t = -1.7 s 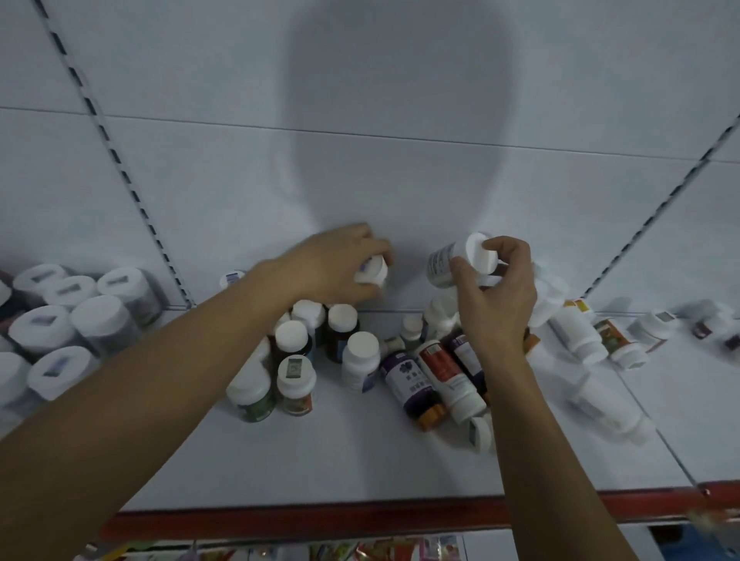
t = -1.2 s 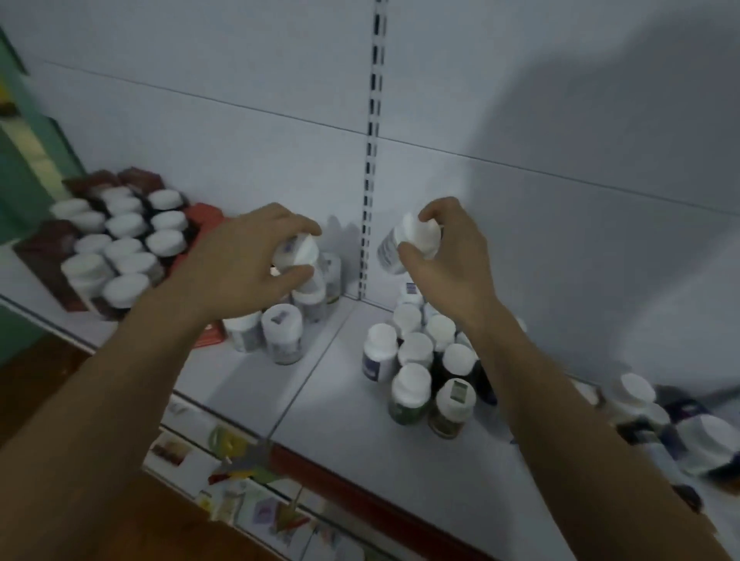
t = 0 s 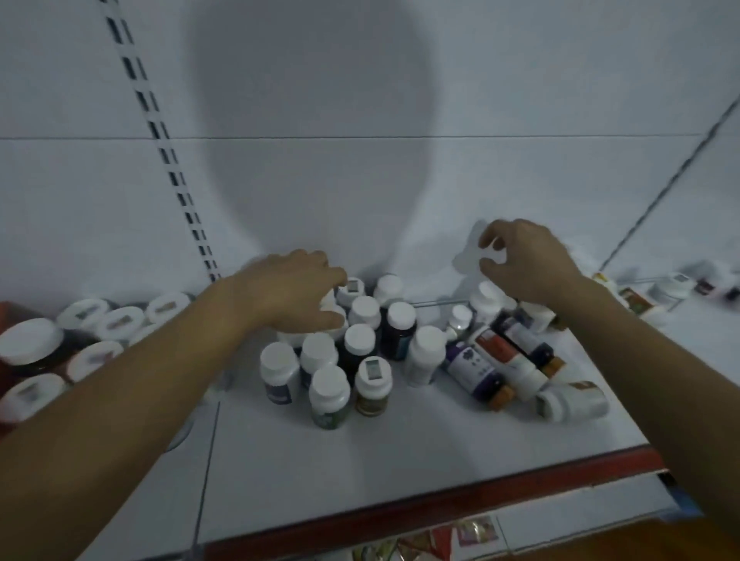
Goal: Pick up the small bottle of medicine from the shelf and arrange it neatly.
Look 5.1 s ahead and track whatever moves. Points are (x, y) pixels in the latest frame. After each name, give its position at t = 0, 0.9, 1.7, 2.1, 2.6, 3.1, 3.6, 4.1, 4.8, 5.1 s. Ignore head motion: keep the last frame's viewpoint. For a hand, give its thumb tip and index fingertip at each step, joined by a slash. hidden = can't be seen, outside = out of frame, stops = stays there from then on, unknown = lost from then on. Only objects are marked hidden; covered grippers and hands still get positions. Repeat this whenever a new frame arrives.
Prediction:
small white bottle with printed label: hidden (464, 321) (497, 272) (641, 266) outside outside stops
small white bottle with yellow label: hidden (535, 305) (491, 259) (707, 208) outside outside outside stops
white bottle with blue label: (655, 369) (655, 369) (655, 369) (655, 369) (655, 369) (655, 369) (655, 369) (655, 369) (584, 343) (582, 335)
white bottle with orange label and barcode cap: (643, 309) (643, 309) (643, 309) (643, 309) (643, 309) (643, 309) (643, 309) (646, 306) (604, 316) (599, 309)
left hand: (345, 317)/(343, 287) (460, 347)/(442, 335) (503, 251)/(491, 243) (655, 274)/(662, 259) outside outside/(739, 284) (691, 303)/(666, 291) (716, 394)/(651, 328) (603, 332)/(604, 324) (589, 312)/(592, 295)
right hand: (482, 261)/(483, 246) (552, 272)/(537, 264) (497, 259)/(487, 245) (709, 216)/(718, 195) outside outside outside/(730, 253) (674, 331)/(643, 292) (616, 310)/(602, 311) (641, 269)/(625, 262)

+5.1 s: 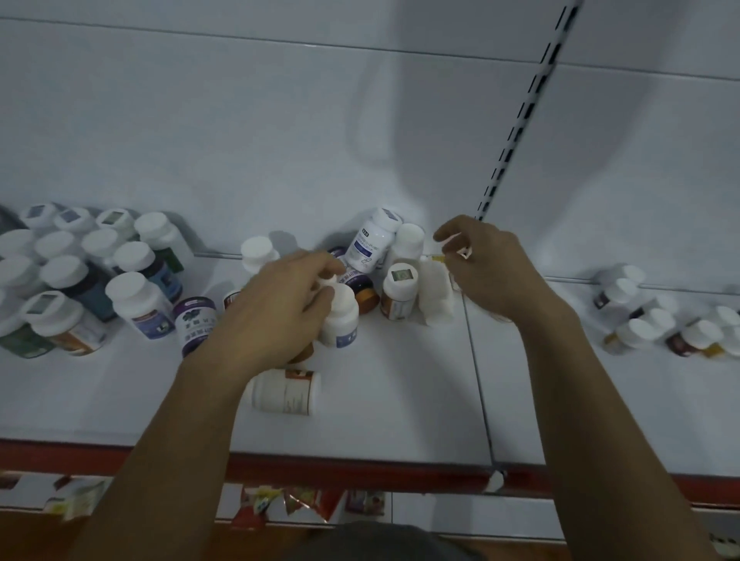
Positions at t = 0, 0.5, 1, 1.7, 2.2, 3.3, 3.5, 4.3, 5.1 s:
white bottle with blue label: (435, 290) (438, 275) (430, 279) stops
small white bottle: hidden hidden hidden hidden hidden (625, 288) (625, 313) (624, 313) hidden
left hand: (328, 287)/(345, 269) (305, 256)/(334, 241) (393, 249)/(418, 237) (368, 254)/(389, 231) (373, 262)/(390, 225) (608, 277)/(611, 269) (616, 307)/(615, 292) (518, 234)/(510, 219) (287, 280)/(276, 261)
right hand: (451, 250)/(436, 238) (431, 281)/(439, 255) (451, 277)/(442, 251) (441, 287)/(427, 246) (434, 283)/(430, 245) (730, 270)/outside outside (661, 252)/(646, 240) (389, 256)/(380, 229)

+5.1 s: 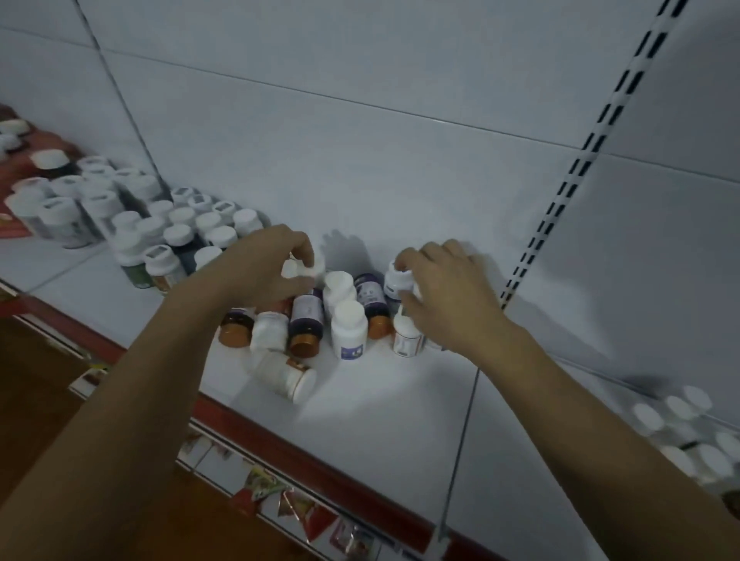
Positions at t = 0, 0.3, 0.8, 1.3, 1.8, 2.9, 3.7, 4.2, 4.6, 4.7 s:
dark bottle with orange cap and purple label: (237, 325) (237, 325) (237, 325) (220, 309) (221, 297) hidden (249, 276) stops
dark bottle with orange cap and purple label: (305, 323) (309, 326) (306, 302) stops
dark bottle with orange cap: (372, 304) (367, 296) (373, 283) (372, 290) stops
large white bottle with red label: (271, 326) (271, 326) (271, 326) (271, 326) (271, 326) (240, 283) (519, 340) (134, 356) outside outside
white bottle with orange-cornered label: (284, 376) (284, 376) (284, 376) (284, 376) (284, 376) (284, 376) (284, 376) (284, 376) (220, 330) (175, 306)
small white bottle with barcode: hidden hidden hidden hidden hidden (342, 246) (616, 390) hidden hidden hidden
left hand: (313, 283)/(310, 266) (308, 361)/(319, 300) (306, 286)/(309, 295) (238, 286)/(250, 279) (237, 320)/(240, 281) (237, 276)/(235, 250) (509, 315)/(534, 294) (59, 347)/(118, 279) outside outside
right hand: (403, 289)/(403, 264) (374, 344)/(381, 305) (366, 278)/(367, 262) (325, 261)/(336, 260) (324, 258)/(331, 248) (344, 243)/(341, 228) (610, 395)/(600, 365) (316, 388)/(308, 357) (212, 348)/(201, 302) (160, 325)/(150, 280)

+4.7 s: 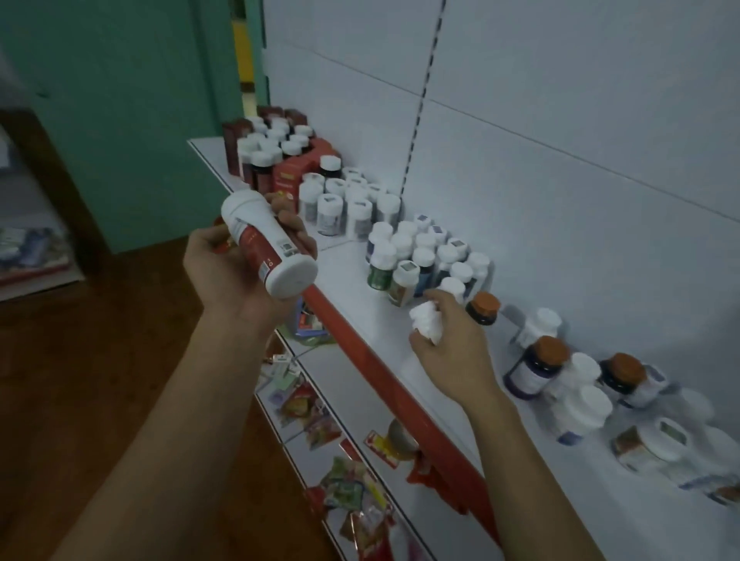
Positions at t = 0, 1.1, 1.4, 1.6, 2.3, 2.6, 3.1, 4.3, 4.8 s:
large white bottle with red label: (268, 244) (269, 165) (263, 162) (270, 137) (249, 161) (251, 167) stops
left hand: (245, 223)/(279, 195) (271, 147)/(264, 131) (268, 153)/(267, 131) (265, 123)/(266, 107) (222, 175)/(226, 168) (231, 187)/(236, 179) (231, 188)/(240, 191) (529, 391)/(569, 375) outside
right hand: (416, 334)/(422, 294) (325, 198)/(328, 188) (304, 177)/(308, 167) (252, 145)/(264, 116) (234, 159)/(242, 135) (233, 159)/(245, 135) (321, 158)/(332, 152) outside outside

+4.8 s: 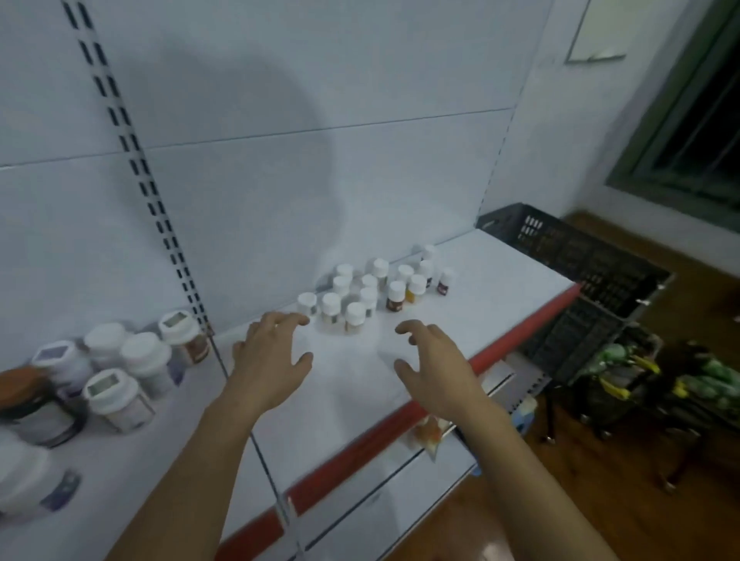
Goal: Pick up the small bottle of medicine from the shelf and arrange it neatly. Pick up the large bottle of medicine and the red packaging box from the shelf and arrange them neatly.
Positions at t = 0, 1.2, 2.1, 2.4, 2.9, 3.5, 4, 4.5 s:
small white bottle with barcode: (306, 307) outside hidden hidden hidden hidden hidden hidden
small white-capped bottle with yellow label: (354, 317) (174, 424) hidden hidden hidden hidden hidden hidden
left hand: (312, 353)/(306, 319) outside unknown
right hand: (396, 361)/(399, 328) (181, 444)/(157, 433) unknown

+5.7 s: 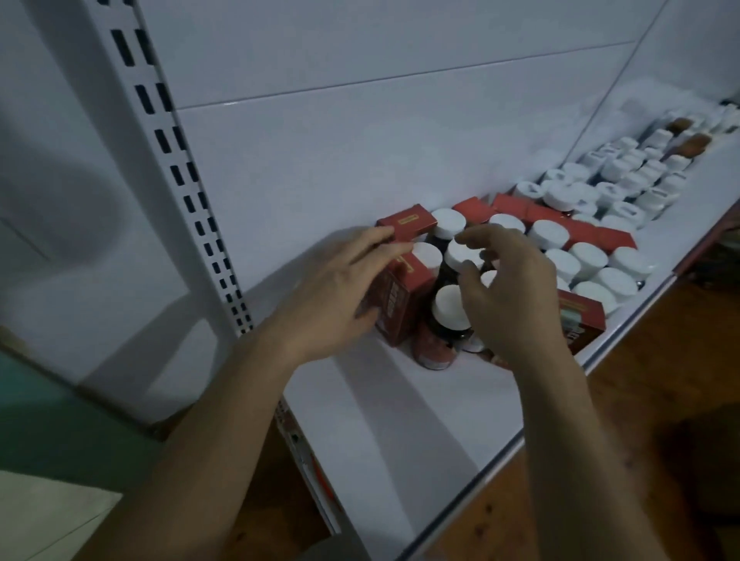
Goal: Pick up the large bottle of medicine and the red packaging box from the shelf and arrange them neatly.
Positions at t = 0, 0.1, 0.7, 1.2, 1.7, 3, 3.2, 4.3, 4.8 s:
dark red packaging box: (401, 297) (404, 301) (372, 257) outside outside outside (726, 103) (733, 99) (733, 99)
dark red packaging box: (407, 224) (407, 224) (451, 163) outside outside outside (735, 111) (736, 105) (736, 105)
left hand: (379, 309)/(405, 251) (399, 318)/(412, 260) (383, 238)/(340, 212) outside outside outside (724, 99)/(722, 88) outside outside
right hand: (464, 262)/(459, 235) (459, 241)/(456, 219) (483, 135)/(495, 102) outside outside outside outside outside outside

